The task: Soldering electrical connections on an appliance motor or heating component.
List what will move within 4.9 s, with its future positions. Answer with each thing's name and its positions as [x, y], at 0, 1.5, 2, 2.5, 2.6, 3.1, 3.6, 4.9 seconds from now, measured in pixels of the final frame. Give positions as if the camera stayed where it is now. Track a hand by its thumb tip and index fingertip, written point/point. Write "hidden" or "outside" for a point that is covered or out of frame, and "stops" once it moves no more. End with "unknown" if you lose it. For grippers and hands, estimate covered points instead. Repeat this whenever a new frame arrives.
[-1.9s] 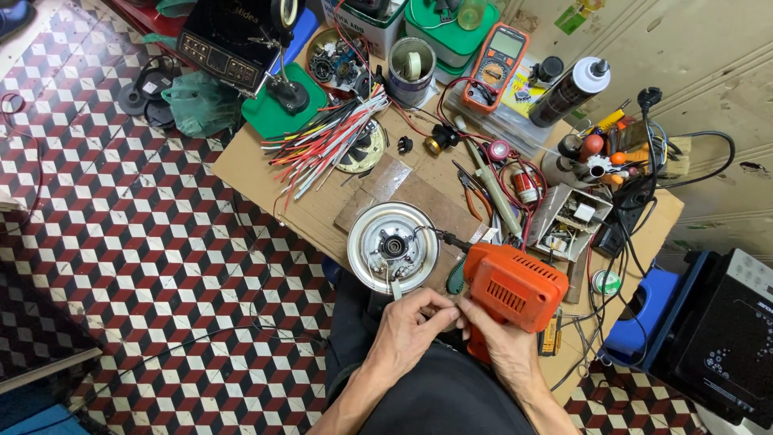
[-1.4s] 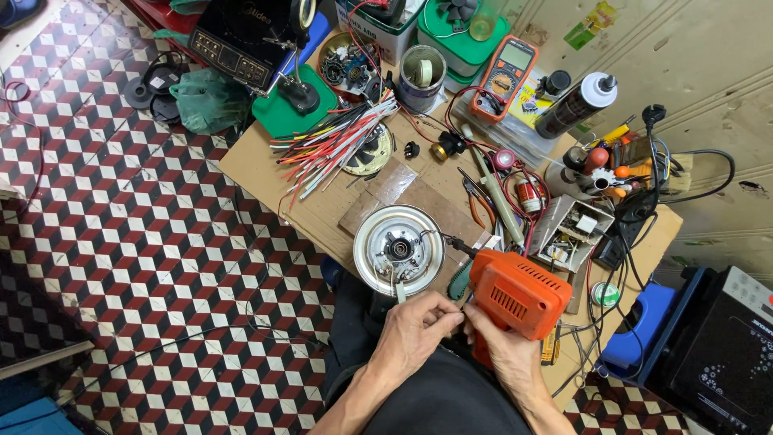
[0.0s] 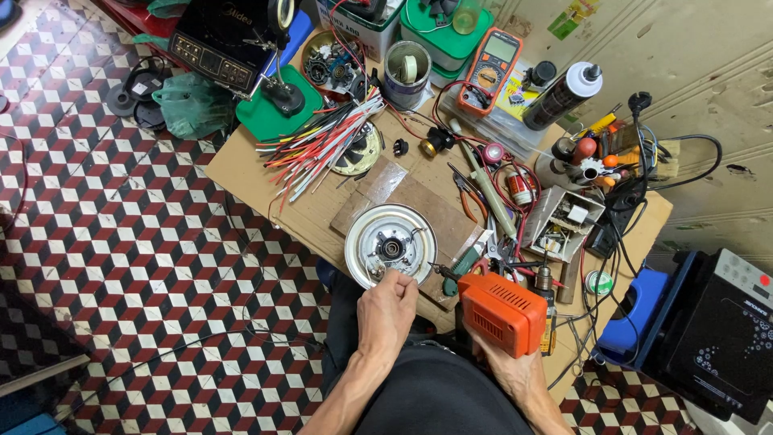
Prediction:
right hand: [472, 326]/[479, 302] [473, 328]/[481, 312] [470, 326]/[474, 321] [469, 326]/[474, 305] [471, 327]/[476, 304] [471, 328]/[475, 312] [471, 329]/[473, 330] [469, 330]/[475, 309]

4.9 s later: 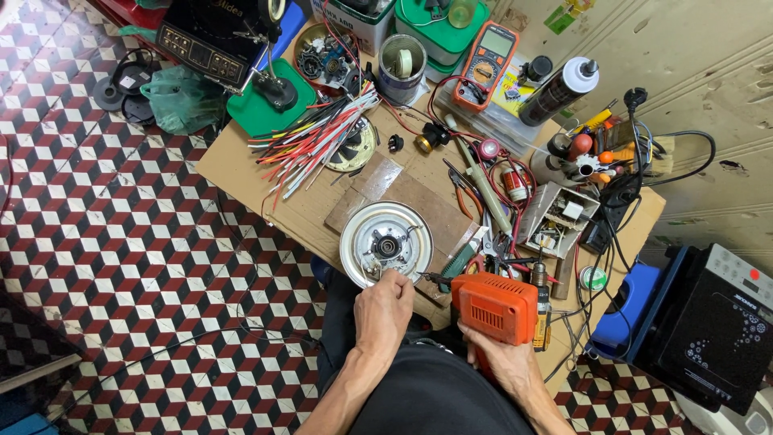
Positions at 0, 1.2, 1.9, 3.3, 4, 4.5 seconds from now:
thin solder wire: [417, 278] [415, 277] [398, 288] stops
left hand: [407, 283]/[405, 288] [406, 282]/[405, 288] [395, 294]/[391, 291] [391, 292]/[388, 291] stops
right hand: [465, 328]/[470, 307] [463, 326]/[465, 324] stops

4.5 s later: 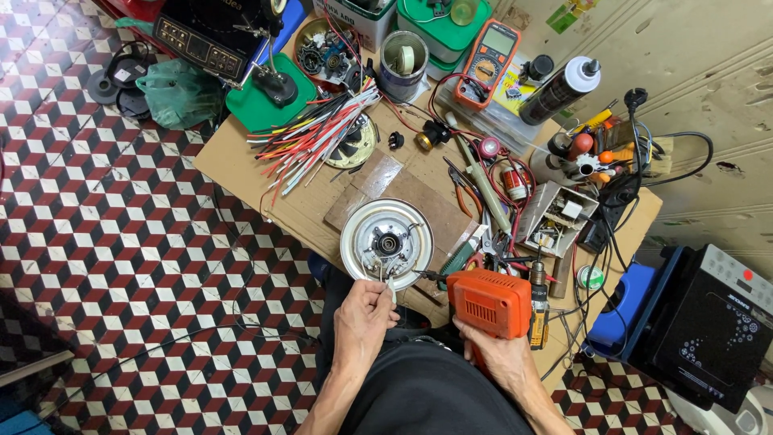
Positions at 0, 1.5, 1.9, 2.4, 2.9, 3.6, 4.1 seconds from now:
orange soldering gun: [489, 302] [489, 301] [487, 301] [486, 301] [487, 303] [504, 303] [586, 293]
thin solder wire: [395, 286] [394, 287] [394, 287] [394, 287] [394, 287] [395, 287] [484, 261]
left hand: [390, 291]/[388, 291] [389, 291]/[387, 290] [389, 291]/[388, 291] [389, 292]/[388, 292] [389, 292]/[388, 292] [391, 293]/[387, 292] [478, 270]/[474, 271]
right hand: [461, 326]/[463, 325] [462, 326]/[462, 322] [458, 323]/[461, 305] [458, 325]/[460, 326] [459, 325]/[461, 322] [474, 326]/[472, 325] [541, 300]/[538, 299]

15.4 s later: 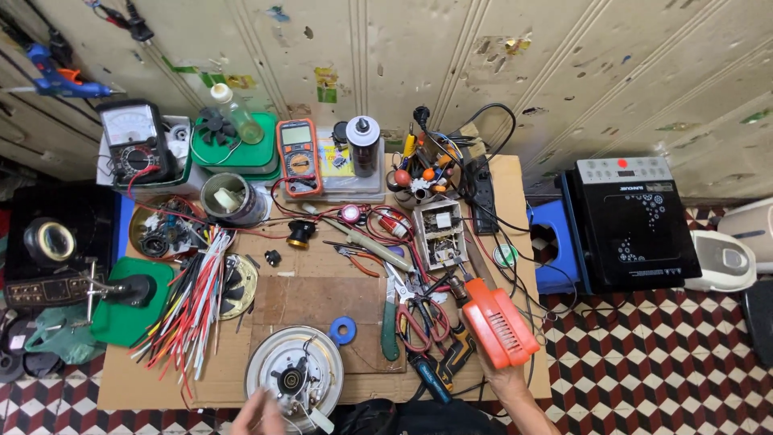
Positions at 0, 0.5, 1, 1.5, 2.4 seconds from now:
orange soldering gun: [496, 324] [491, 318] [436, 298] [367, 332] [374, 345]
right hand: [482, 336]/[482, 326] [479, 335]/[478, 317] [455, 306]/[463, 267] [446, 221]/[446, 217] [439, 223]/[439, 216]

